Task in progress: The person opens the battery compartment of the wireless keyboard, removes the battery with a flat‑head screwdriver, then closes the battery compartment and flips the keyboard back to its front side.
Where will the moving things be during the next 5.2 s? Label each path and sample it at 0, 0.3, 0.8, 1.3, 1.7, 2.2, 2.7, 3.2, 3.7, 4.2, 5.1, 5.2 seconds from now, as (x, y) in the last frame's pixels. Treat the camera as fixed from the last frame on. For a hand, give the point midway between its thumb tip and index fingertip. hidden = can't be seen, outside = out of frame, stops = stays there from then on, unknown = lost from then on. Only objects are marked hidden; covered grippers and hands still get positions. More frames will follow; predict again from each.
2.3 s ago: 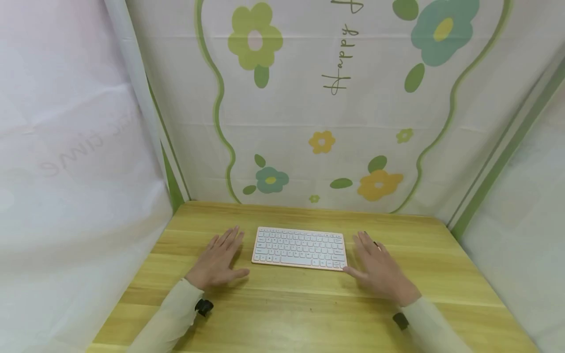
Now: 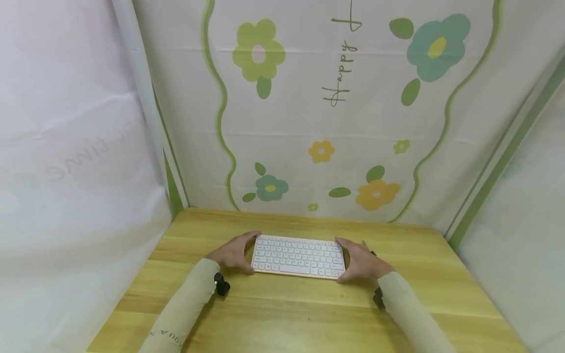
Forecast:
pink and white wireless keyboard: (298, 257) (298, 255) (301, 248) (307, 246) (312, 243) (315, 243) (313, 244) (314, 235) (312, 224) (312, 221) (307, 223) (306, 225)
left hand: (257, 255) (257, 252) (261, 238) (273, 224) (281, 217) (283, 215) (282, 213) (277, 223) (289, 252) (303, 256) (274, 250) (268, 249)
right hand: (338, 262) (338, 261) (330, 248) (299, 224) (286, 218) (281, 219) (280, 215) (294, 201) (320, 185) (321, 178) (340, 193) (342, 201)

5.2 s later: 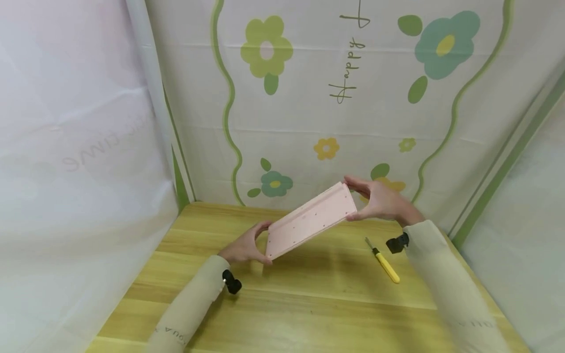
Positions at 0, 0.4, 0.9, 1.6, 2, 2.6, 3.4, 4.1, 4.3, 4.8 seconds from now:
pink and white wireless keyboard: (310, 221) (303, 235) (303, 249) (303, 254) stops
small pink battery cover: hidden (334, 213) (334, 235) (334, 242) (333, 243) (333, 243) hidden hidden hidden hidden
left hand: (272, 243) (260, 239) (263, 248) stops
right hand: (347, 197) (347, 230) (346, 253) (344, 260) (344, 261) (342, 252) (331, 243) stops

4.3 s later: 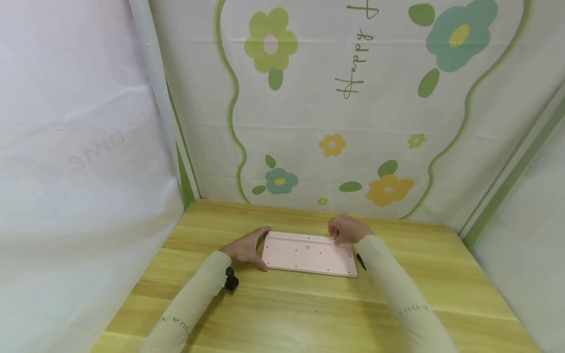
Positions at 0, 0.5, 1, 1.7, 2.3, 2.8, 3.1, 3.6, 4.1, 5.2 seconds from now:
right hand: (335, 241) (336, 242) (335, 242) (337, 237) (344, 233) (345, 233) (345, 233) (353, 229) (367, 237) (395, 263)

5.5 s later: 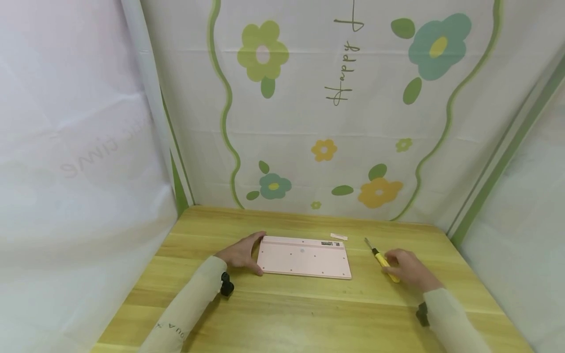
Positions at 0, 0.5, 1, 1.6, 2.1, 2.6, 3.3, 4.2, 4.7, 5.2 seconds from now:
yellow-handled flat-head screwdriver: (381, 260) (381, 259) (380, 256) (379, 254) (375, 242) (358, 235) (349, 232) (348, 233) (356, 236) (357, 240)
right hand: (385, 269) (384, 267) (381, 261) (380, 258) (376, 246) (359, 240) (351, 237) (349, 238) (356, 241) (360, 243)

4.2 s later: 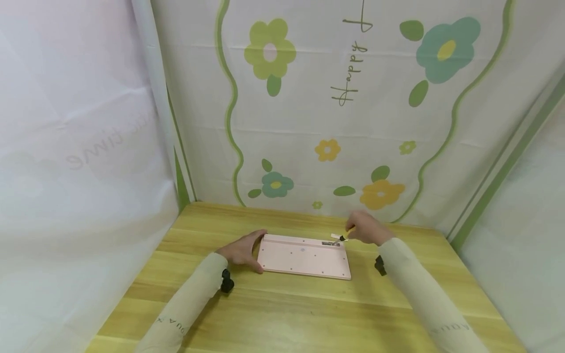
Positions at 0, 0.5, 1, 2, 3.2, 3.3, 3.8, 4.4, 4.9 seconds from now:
yellow-handled flat-head screwdriver: (349, 233) (357, 237) (358, 241) (359, 242) (377, 247) (377, 247) (375, 251) (370, 255) (371, 256)
right hand: (350, 239) (357, 242) (360, 244) (361, 245) (378, 250) (378, 250) (376, 253) (373, 260) (373, 257)

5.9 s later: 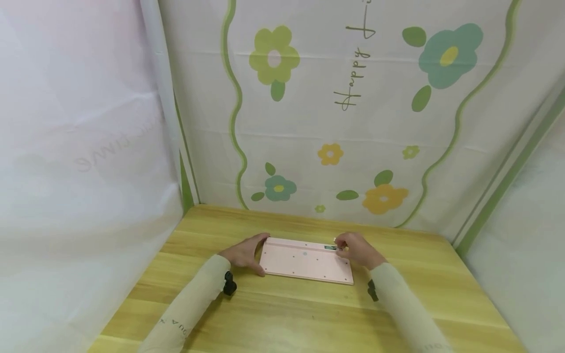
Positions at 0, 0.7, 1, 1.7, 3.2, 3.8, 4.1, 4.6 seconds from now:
green battery: (330, 247) (330, 247) (330, 247) (339, 244) (355, 256) stops
right hand: (337, 251) (334, 253) (333, 253) (344, 248) (362, 261) (360, 264) (362, 255) (352, 245)

